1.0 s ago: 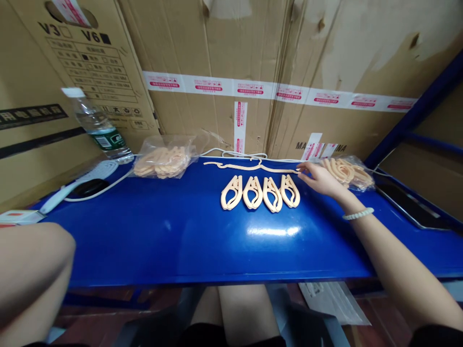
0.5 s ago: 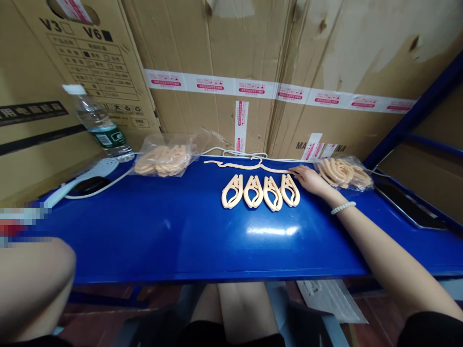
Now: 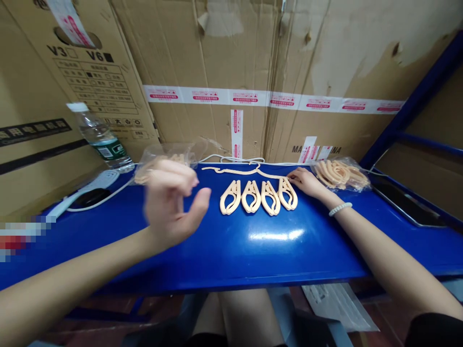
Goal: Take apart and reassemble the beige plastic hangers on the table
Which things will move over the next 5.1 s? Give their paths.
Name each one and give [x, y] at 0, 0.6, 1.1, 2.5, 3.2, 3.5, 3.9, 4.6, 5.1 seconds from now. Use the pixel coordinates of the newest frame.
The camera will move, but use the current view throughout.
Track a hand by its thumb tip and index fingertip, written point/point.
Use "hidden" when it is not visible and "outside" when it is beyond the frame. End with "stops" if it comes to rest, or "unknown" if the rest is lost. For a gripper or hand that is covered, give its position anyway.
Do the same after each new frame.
beige folding hanger: [257, 171] [262, 164] [250, 160] [239, 172] [245, 203] [245, 208] [240, 210] [244, 202] [247, 204]
right hand: [288, 178]/[286, 179] [297, 174]/[300, 175] [292, 173]/[293, 172] [283, 182]/[278, 167] [279, 181]/[273, 176] [265, 197]/[269, 191] [259, 220]/[246, 206] [262, 221]/[248, 198] [264, 223]/[248, 200]

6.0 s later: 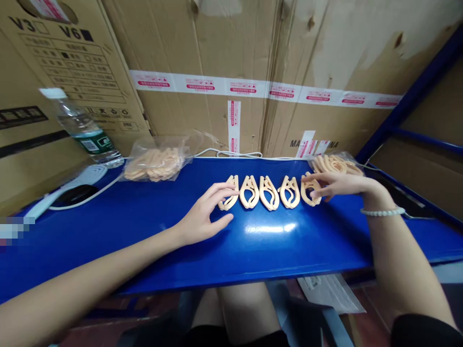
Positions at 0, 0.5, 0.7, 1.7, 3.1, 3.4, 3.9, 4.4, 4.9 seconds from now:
beige folding hanger: [311, 190] [310, 196] [311, 192] [278, 168] [274, 169] [274, 169] [274, 169] [275, 171] [288, 185]
beige folding hanger: [289, 193] [289, 193] [292, 195] [262, 167] stops
beige folding hanger: [268, 194] [268, 194] [268, 194] [247, 169] stops
beige folding hanger: [249, 193] [249, 193] [250, 193] [230, 167] stops
beige folding hanger: [229, 194] [229, 194] [230, 190] [214, 167] hidden [211, 166] stops
clear plastic bag: [166, 148] [166, 148] [166, 148] [166, 148] [205, 158] [254, 196] [248, 204] stops
left hand: [230, 213]/[241, 195] [234, 221]/[243, 201] [245, 231]/[252, 205] [237, 193]/[234, 171] [213, 180]/[227, 168] [233, 220]/[246, 225] [233, 239]/[239, 237] [255, 284]/[268, 237] [249, 294]/[269, 240]
right hand: [311, 196]/[300, 183] [303, 191]/[302, 172] [284, 214]/[281, 188] [247, 183]/[247, 168] [270, 173]/[266, 165] [279, 165]/[272, 163] [257, 218]/[242, 196] [291, 179]/[270, 166] [302, 187]/[286, 178]

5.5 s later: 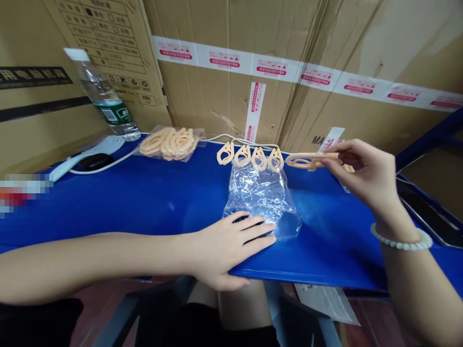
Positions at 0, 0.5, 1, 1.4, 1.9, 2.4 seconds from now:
beige folding hanger: [311, 160] [298, 214] [272, 191] [269, 188] stops
beige folding hanger: [276, 161] [276, 161] [276, 161] [276, 161] [287, 167] [292, 213]
left hand: [249, 286]/[276, 240] [249, 284]/[277, 240] [249, 284]/[276, 240] [259, 283]/[280, 245] [242, 198]/[243, 196] [242, 205]/[247, 210]
right hand: [324, 161]/[323, 156] [306, 213]/[313, 211] [270, 210]/[273, 219] [289, 166]/[278, 161] [295, 171]/[282, 165] [321, 227]/[307, 216]

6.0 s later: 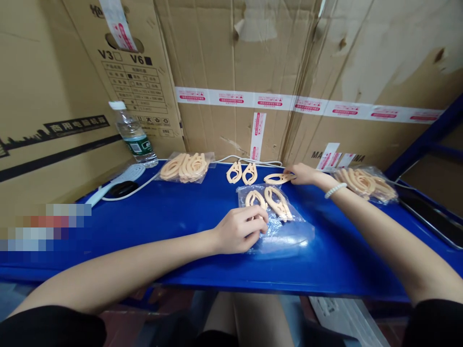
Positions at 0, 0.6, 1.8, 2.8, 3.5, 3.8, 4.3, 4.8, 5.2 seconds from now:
beige folding hanger: [279, 178] [319, 222] [275, 204] [272, 205] [272, 205] hidden hidden hidden hidden
beige folding hanger: [250, 174] [250, 174] [250, 174] [264, 175] [301, 246] [268, 215] hidden hidden hidden
beige folding hanger: [234, 173] [234, 173] [234, 173] [234, 173] [234, 173] [234, 173] [234, 173] [233, 173] [290, 186]
left hand: [258, 227]/[264, 236] [259, 224]/[272, 229] [259, 221]/[275, 222] [257, 220]/[259, 224] [254, 216]/[253, 222] [255, 216]/[253, 223] stops
right hand: [293, 179]/[284, 176] [355, 223]/[346, 217] [278, 215]/[279, 219] [277, 176]/[268, 176] [338, 272]/[321, 279] [275, 231]/[261, 223] [252, 175]/[236, 167] [247, 174]/[243, 174] [311, 191]/[308, 184]

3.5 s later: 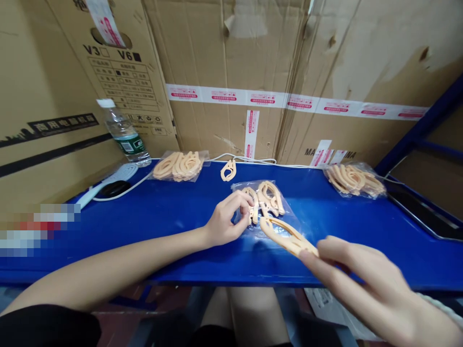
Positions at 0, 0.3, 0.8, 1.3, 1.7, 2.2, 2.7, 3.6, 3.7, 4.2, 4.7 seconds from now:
beige folding hanger: [288, 238] [260, 211] hidden hidden hidden hidden hidden hidden hidden hidden hidden
beige folding hanger: [229, 171] [229, 171] [228, 171] [228, 171] [279, 182] [269, 204] hidden hidden hidden hidden hidden
clear plastic bag: [265, 212] [262, 209] [266, 213] [266, 214] [266, 213] [261, 212] [266, 214] [265, 230] [266, 230] [262, 251] [191, 200]
left hand: [247, 212]/[245, 218] [248, 212]/[246, 218] [249, 216]/[250, 221] [249, 215]/[251, 219] [248, 214]/[250, 220] [247, 210]/[250, 215] [238, 233]/[246, 222] [230, 239]/[240, 233] [234, 253]/[243, 247] [228, 285]/[235, 284] [136, 173]/[140, 178]
right hand: [323, 262]/[308, 269] [267, 226]/[254, 219] [246, 172]/[231, 164] [242, 171]/[238, 172] [301, 186]/[298, 180] [276, 225]/[262, 218] [305, 227]/[292, 221] [298, 236]/[290, 224] [302, 243]/[293, 242] [311, 293]/[289, 285] [219, 158]/[216, 163]

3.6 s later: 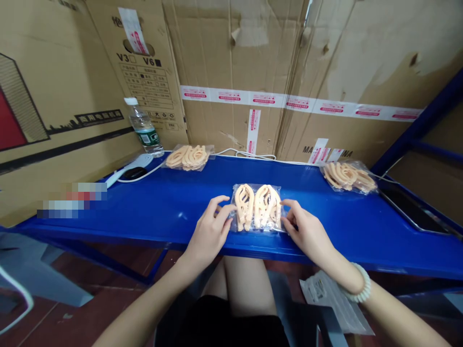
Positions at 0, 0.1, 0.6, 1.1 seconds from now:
clear plastic bag: [257, 208] [257, 208] [253, 223] [198, 179]
left hand: [227, 215]/[236, 210] [230, 225]/[238, 221] [224, 249]/[229, 248] [156, 155]/[159, 159]
right hand: [286, 217]/[280, 207] [288, 222]/[281, 221] [291, 259]/[272, 248] [221, 146]/[219, 150]

